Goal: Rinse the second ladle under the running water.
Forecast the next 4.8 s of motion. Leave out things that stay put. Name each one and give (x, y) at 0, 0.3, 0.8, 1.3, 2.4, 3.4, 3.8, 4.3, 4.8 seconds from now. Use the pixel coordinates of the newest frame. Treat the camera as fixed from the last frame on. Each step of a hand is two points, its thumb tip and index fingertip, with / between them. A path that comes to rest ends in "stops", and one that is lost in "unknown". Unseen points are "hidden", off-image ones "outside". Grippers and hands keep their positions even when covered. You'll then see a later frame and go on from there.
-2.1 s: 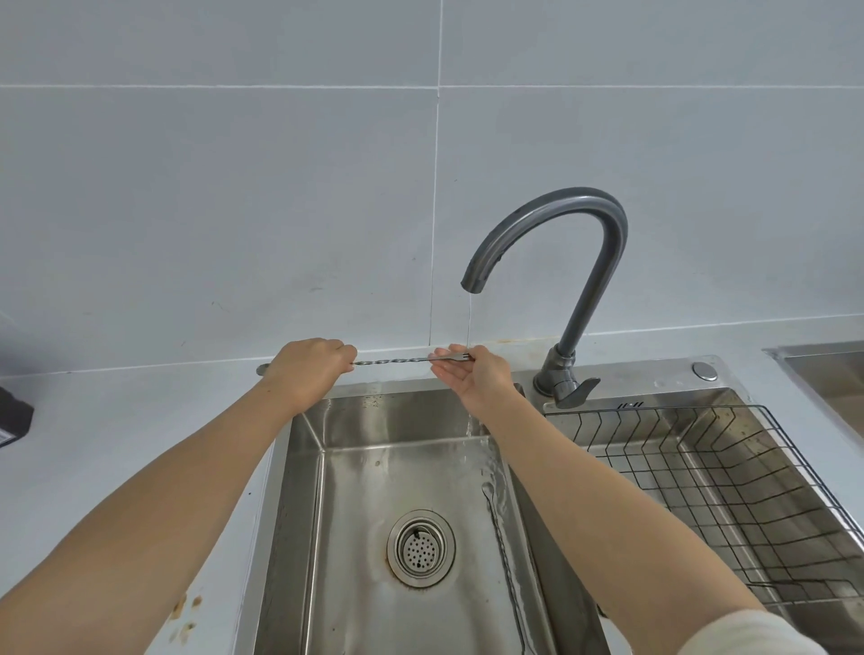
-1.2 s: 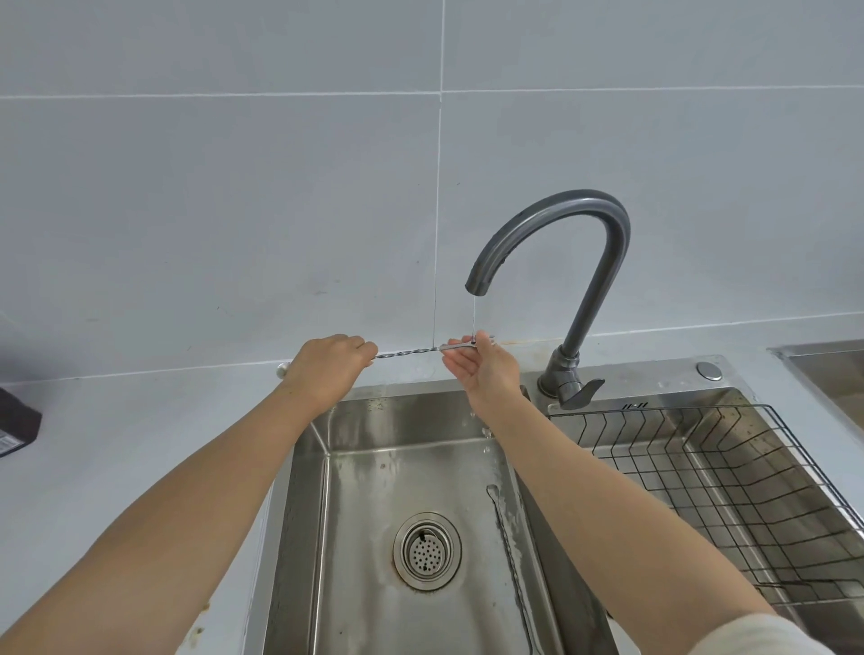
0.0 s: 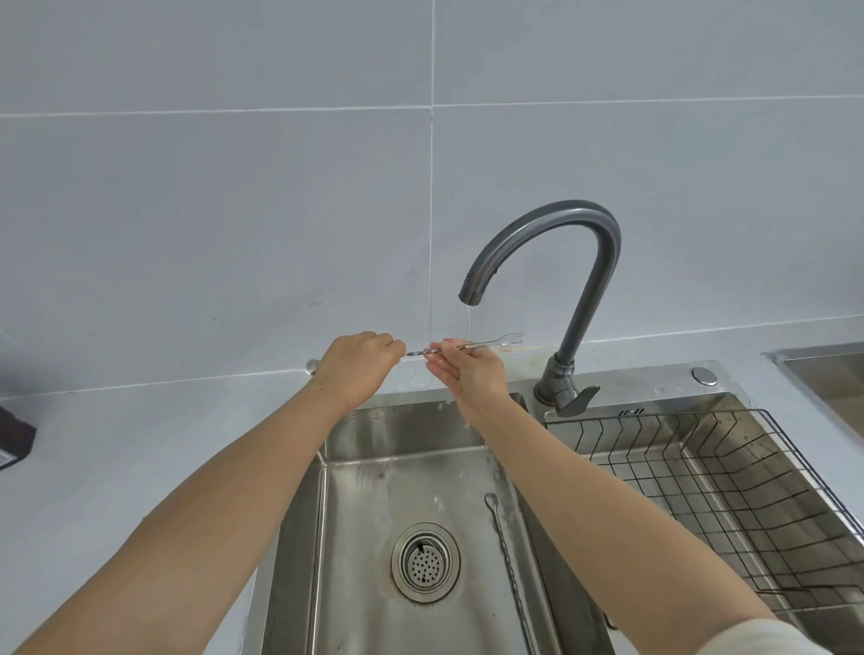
twisted steel bar spoon with fork end: (414, 354) (407, 356) (380, 360) (377, 359) (429, 343) (418, 330) (435, 325) (449, 324) (461, 316)
left hand: (383, 348)/(389, 344) (379, 353)/(375, 352) (325, 409)/(332, 391) (337, 371)/(340, 373) (367, 395)/(388, 375) (444, 351)/(437, 357) (478, 348)/(480, 345) (473, 350)/(486, 353) (459, 340)/(477, 348)
right hand: (441, 343)/(440, 345) (445, 344)/(453, 349) (441, 345)/(443, 347) (476, 333)/(451, 344) (488, 323)/(482, 331) (469, 344)/(461, 357) (483, 353)/(481, 358) (477, 368)/(487, 371) (471, 354)/(473, 351)

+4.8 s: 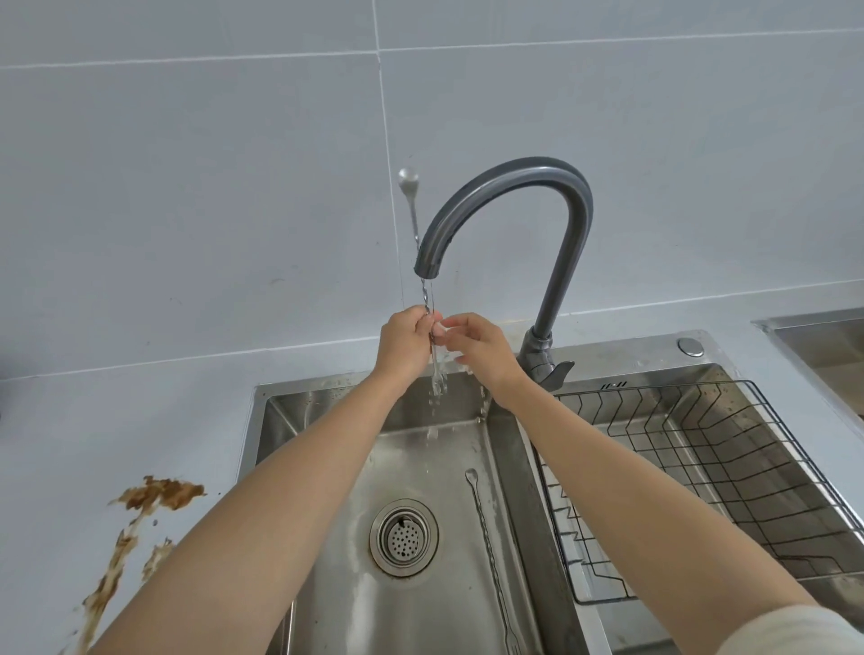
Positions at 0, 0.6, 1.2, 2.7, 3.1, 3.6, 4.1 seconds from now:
twisted steel bar spoon with fork end: (425, 290) (433, 297) (424, 312) (413, 361) (404, 364) (399, 381) (380, 393)
left hand: (424, 316)/(444, 324) (432, 329)/(429, 336) (415, 360)/(412, 363) (403, 398)/(399, 401) (397, 405)/(389, 409) (385, 416)/(378, 427) (364, 424)/(359, 435)
right hand: (436, 330)/(438, 328) (427, 317)/(421, 323) (421, 318)/(415, 320) (421, 323)/(418, 319) (419, 306)/(413, 321) (434, 306)/(418, 325) (429, 310)/(420, 324)

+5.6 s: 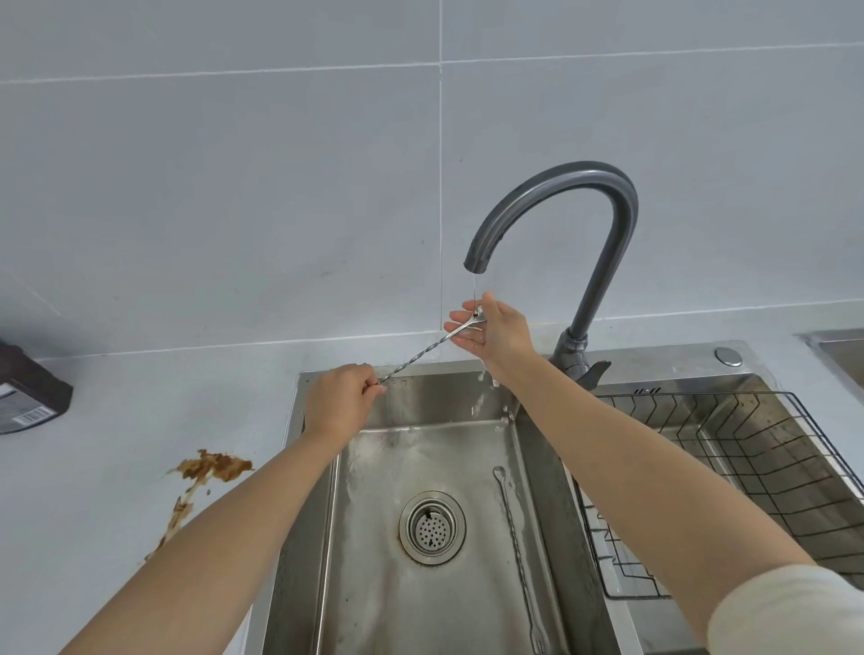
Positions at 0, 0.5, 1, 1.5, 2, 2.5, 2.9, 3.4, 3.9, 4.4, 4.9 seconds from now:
twisted steel bar spoon with fork end: (398, 370) (405, 359) (409, 363) (410, 356) (414, 348) (418, 340) (415, 339) (381, 351) (388, 338) (433, 316) (488, 305)
left hand: (378, 379)/(369, 387) (383, 368)/(375, 374) (381, 374)/(374, 380) (378, 370)/(376, 375) (375, 355)/(381, 361) (387, 344)/(388, 350) (383, 344)/(383, 350) (343, 349)/(349, 354) (356, 333)/(356, 340) (400, 312)/(398, 321) (457, 305)/(450, 320)
right hand: (483, 294)/(464, 308) (480, 297)/(472, 300) (486, 304)/(469, 309) (467, 312)/(474, 304) (468, 314)/(477, 310) (487, 307)/(476, 311) (475, 301)/(467, 308) (474, 312)/(460, 320) (468, 312)/(466, 314) (458, 302)/(452, 301) (520, 290)/(506, 286)

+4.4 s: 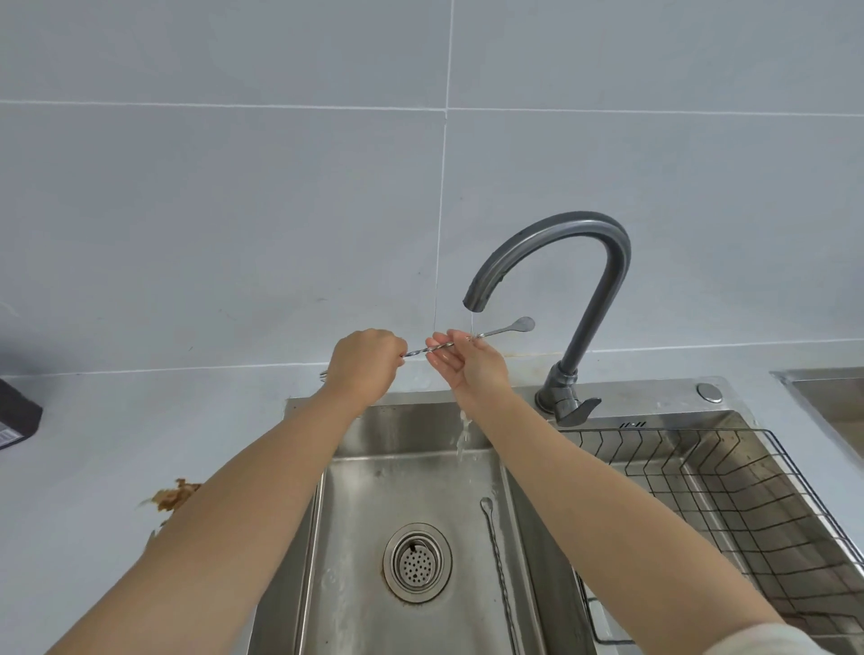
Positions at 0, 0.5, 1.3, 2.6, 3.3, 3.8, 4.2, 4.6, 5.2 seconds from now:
twisted steel bar spoon with fork end: (428, 350) (488, 340) (563, 337) (548, 342) (427, 364) (400, 416) (414, 433) (457, 440) (473, 569)
left hand: (395, 344)/(392, 353) (452, 339)/(444, 353) (450, 344)/(482, 339) (462, 356)/(465, 347) (358, 393)/(360, 398) (352, 473)/(347, 485) (377, 499)/(377, 508) (450, 495)/(434, 513) (474, 608)/(474, 627)
right hand: (453, 336)/(448, 336) (515, 327)/(501, 323) (588, 325)/(574, 316) (586, 334)/(580, 324) (468, 343)/(457, 341) (430, 376)/(420, 378) (436, 385)/(424, 389) (460, 397)/(468, 390) (472, 545)/(468, 538)

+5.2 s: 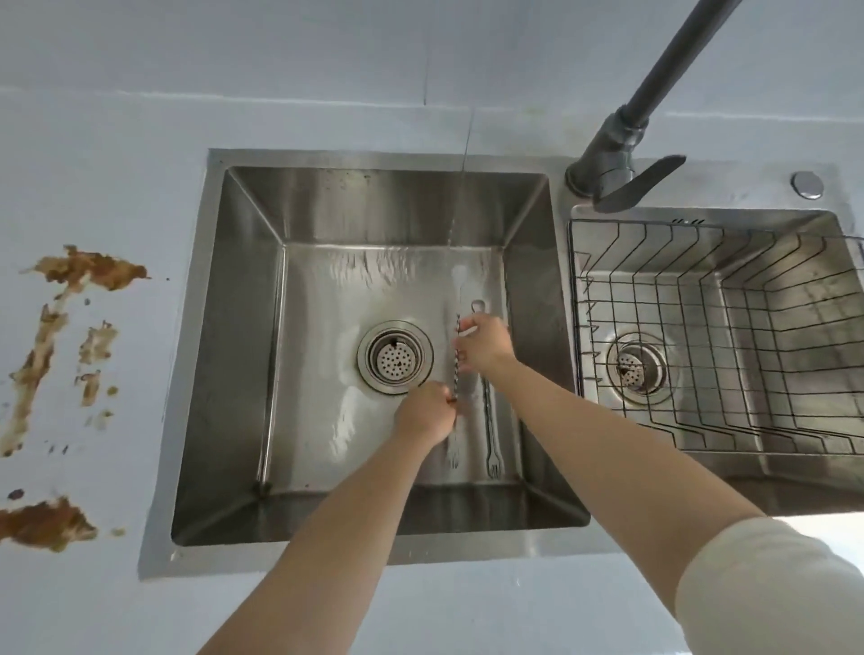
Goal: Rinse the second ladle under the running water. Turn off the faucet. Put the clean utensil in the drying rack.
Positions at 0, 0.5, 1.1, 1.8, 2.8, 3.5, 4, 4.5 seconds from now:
twisted steel bar spoon with fork end: (456, 369) (455, 392) stops
twisted steel bar spoon with fork end: (487, 388) (487, 388) (487, 388) (487, 388) (487, 388) (487, 387) (483, 382) (486, 303)
dark gray faucet lever handle: (639, 184) (639, 184) (639, 184) (658, 171) (635, 177) stops
left hand: (453, 403)/(452, 419) (459, 421)/(445, 421) (451, 373)/(438, 377) outside (500, 5)/outside (473, 395)/(473, 399) (480, 401)/(481, 396) (483, 337)/(477, 333)
right hand: (458, 344)/(454, 337) (463, 369)/(461, 369) (467, 302)/(478, 290) (809, 69)/(687, 158) (591, 190)/(574, 196) (491, 361)/(482, 367) (491, 361)/(488, 355) (504, 286)/(491, 283)

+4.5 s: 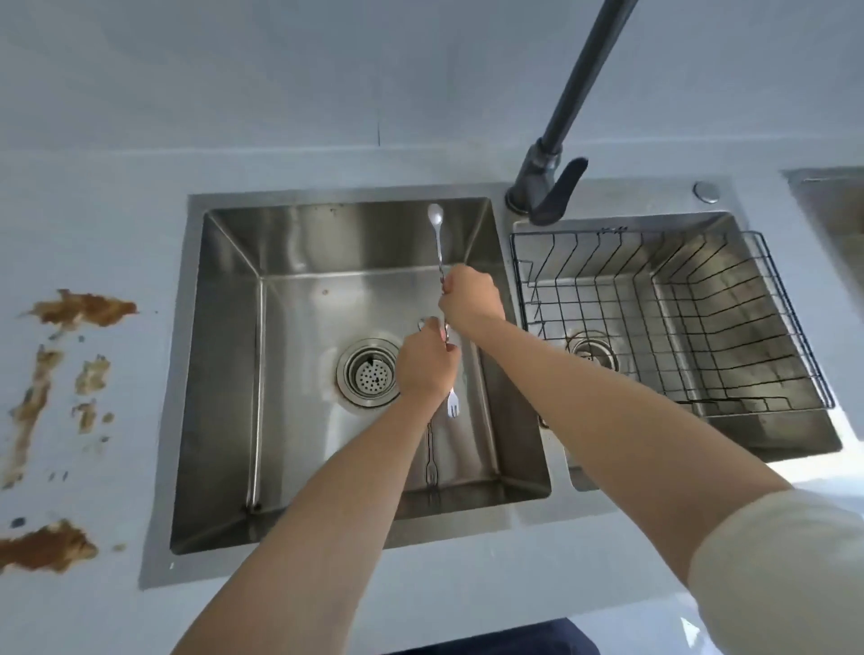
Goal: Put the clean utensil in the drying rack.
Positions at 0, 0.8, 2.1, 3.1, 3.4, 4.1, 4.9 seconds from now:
twisted steel bar spoon with fork end: (428, 425) (428, 425) hidden (428, 395) (421, 386) (584, 279) (651, 354)
twisted steel bar spoon with fork end: (444, 313) (685, 324) (633, 385) stops
left hand: (444, 344)/(440, 341) (646, 317)/(649, 319) (506, 321)/(495, 315) (422, 410)/(420, 401) (410, 402)/(410, 401) (532, 295)/(533, 297) (613, 347)/(613, 349)
right hand: (457, 297)/(447, 297) (709, 323)/(703, 323) (564, 279)/(561, 284) (418, 357)/(410, 360) (425, 360)/(422, 362) (620, 276)/(587, 268) (695, 353)/(666, 351)

